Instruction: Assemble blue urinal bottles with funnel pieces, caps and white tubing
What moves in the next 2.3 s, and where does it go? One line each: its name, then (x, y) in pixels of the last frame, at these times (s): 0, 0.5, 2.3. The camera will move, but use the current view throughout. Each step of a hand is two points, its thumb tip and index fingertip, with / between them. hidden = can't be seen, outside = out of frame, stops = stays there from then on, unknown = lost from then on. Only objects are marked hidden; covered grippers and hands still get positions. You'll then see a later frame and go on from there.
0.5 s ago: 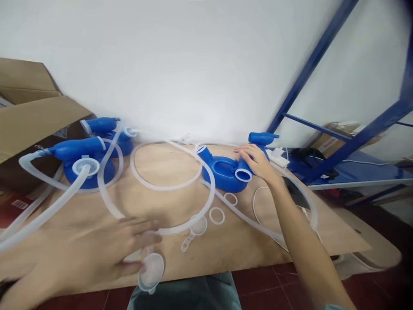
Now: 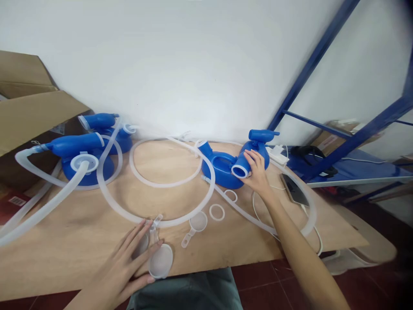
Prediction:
white corrugated tube: (272, 232) (272, 232) (255, 223)
translucent oval cap with tab: (161, 261) (131, 220) (131, 220)
translucent oval cap with tab: (141, 244) hidden (98, 220)

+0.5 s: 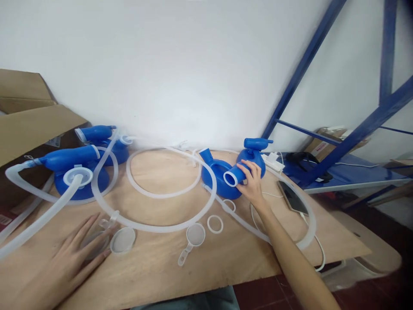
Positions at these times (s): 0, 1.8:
white corrugated tube: (268, 239) (254, 235)

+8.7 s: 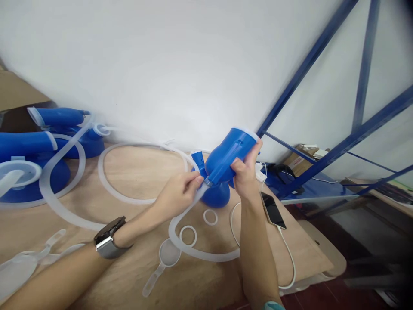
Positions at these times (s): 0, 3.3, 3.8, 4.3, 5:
blue funnel piece: (230, 155) hidden (107, 127) (148, 172) (169, 162)
white corrugated tube: (210, 257) (226, 231) (232, 206) (227, 201) (240, 197)
right hand: (225, 155)/(242, 134) (325, 161)/(327, 157) (300, 144)/(295, 140) (252, 141)/(248, 137) (292, 147)/(281, 135)

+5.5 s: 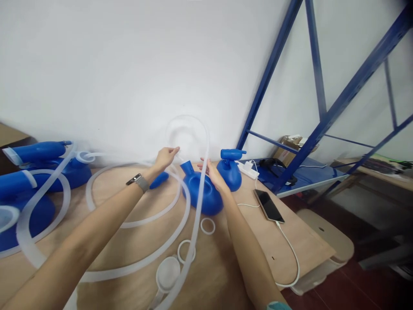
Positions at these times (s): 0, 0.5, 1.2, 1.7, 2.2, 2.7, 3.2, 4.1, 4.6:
blue funnel piece: (159, 179) (159, 179) (159, 179) (159, 179) (159, 179) (159, 179) (159, 179) (156, 179) (140, 166)
white corrugated tube: (199, 207) (195, 201) (198, 209) (194, 215) (182, 224) (178, 227) (182, 225) (176, 243) (171, 301)
left hand: (179, 147)/(177, 156) (191, 159)/(186, 164) (186, 162)/(188, 165) (185, 160)/(186, 165) (186, 161)/(189, 166) (186, 160)/(192, 162) (188, 169)/(189, 165) (163, 175)/(157, 159) (139, 176)/(137, 156)
right hand: (208, 155)/(199, 158) (212, 157)/(195, 165) (214, 157)/(193, 170) (210, 154)/(191, 169) (198, 160)/(189, 171) (202, 160)/(189, 172) (197, 166)/(187, 175) (196, 170)/(187, 175) (209, 162)/(210, 158)

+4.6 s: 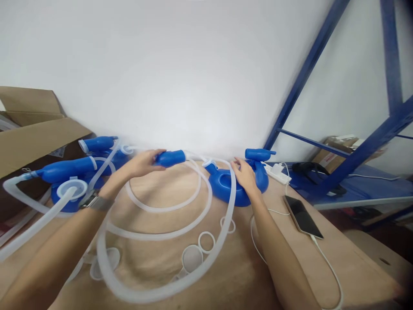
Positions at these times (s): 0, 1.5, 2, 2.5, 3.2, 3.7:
blue urinal bottle: (227, 185) (230, 187) (235, 164) (166, 168) (155, 176) (155, 176)
blue funnel piece: (169, 158) (237, 165) (260, 150) (182, 146) (154, 155) (154, 155)
white corrugated tube: (194, 277) (201, 254) (191, 235) (13, 248) (102, 180) (102, 180)
translucent oval cap with tab: (106, 263) (106, 263) (106, 263) (106, 263) (123, 266) (115, 249)
translucent oval cap with tab: (67, 268) (67, 268) (67, 268) (67, 268) (67, 268) (96, 255)
left hand: (167, 168)/(166, 151) (238, 163)/(231, 172) (175, 177)/(180, 168) (80, 295)/(90, 265) (122, 281)/(138, 262) (110, 267)/(121, 247)
right hand: (232, 161)/(233, 157) (229, 176)/(232, 175) (245, 157)/(243, 163) (174, 158)/(179, 163) (174, 159)/(172, 158) (209, 282)/(196, 247)

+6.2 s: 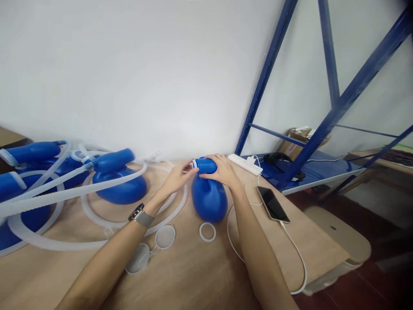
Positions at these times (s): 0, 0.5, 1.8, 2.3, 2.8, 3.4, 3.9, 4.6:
blue urinal bottle: (210, 198) (209, 202) (216, 192) (209, 192) (208, 191) (204, 192) (204, 199) (200, 210)
blue funnel piece: (205, 165) (206, 168) (171, 172) (119, 227) outside stops
thick white ring: (194, 166) (199, 169) (156, 165) hidden hidden hidden hidden hidden
thin white ring: (207, 232) (207, 232) (207, 232) (207, 232) (198, 231) (156, 194) (175, 182) hidden
left hand: (198, 169)/(195, 161) (198, 176)/(202, 162) (165, 163)/(160, 161) unknown
right hand: (199, 173)/(203, 160) (200, 177)/(203, 162) (214, 176)/(204, 168) (207, 179)/(193, 178) (200, 236)/(201, 240) (196, 185)/(200, 175) (207, 187)/(206, 181) (201, 197)/(200, 190)

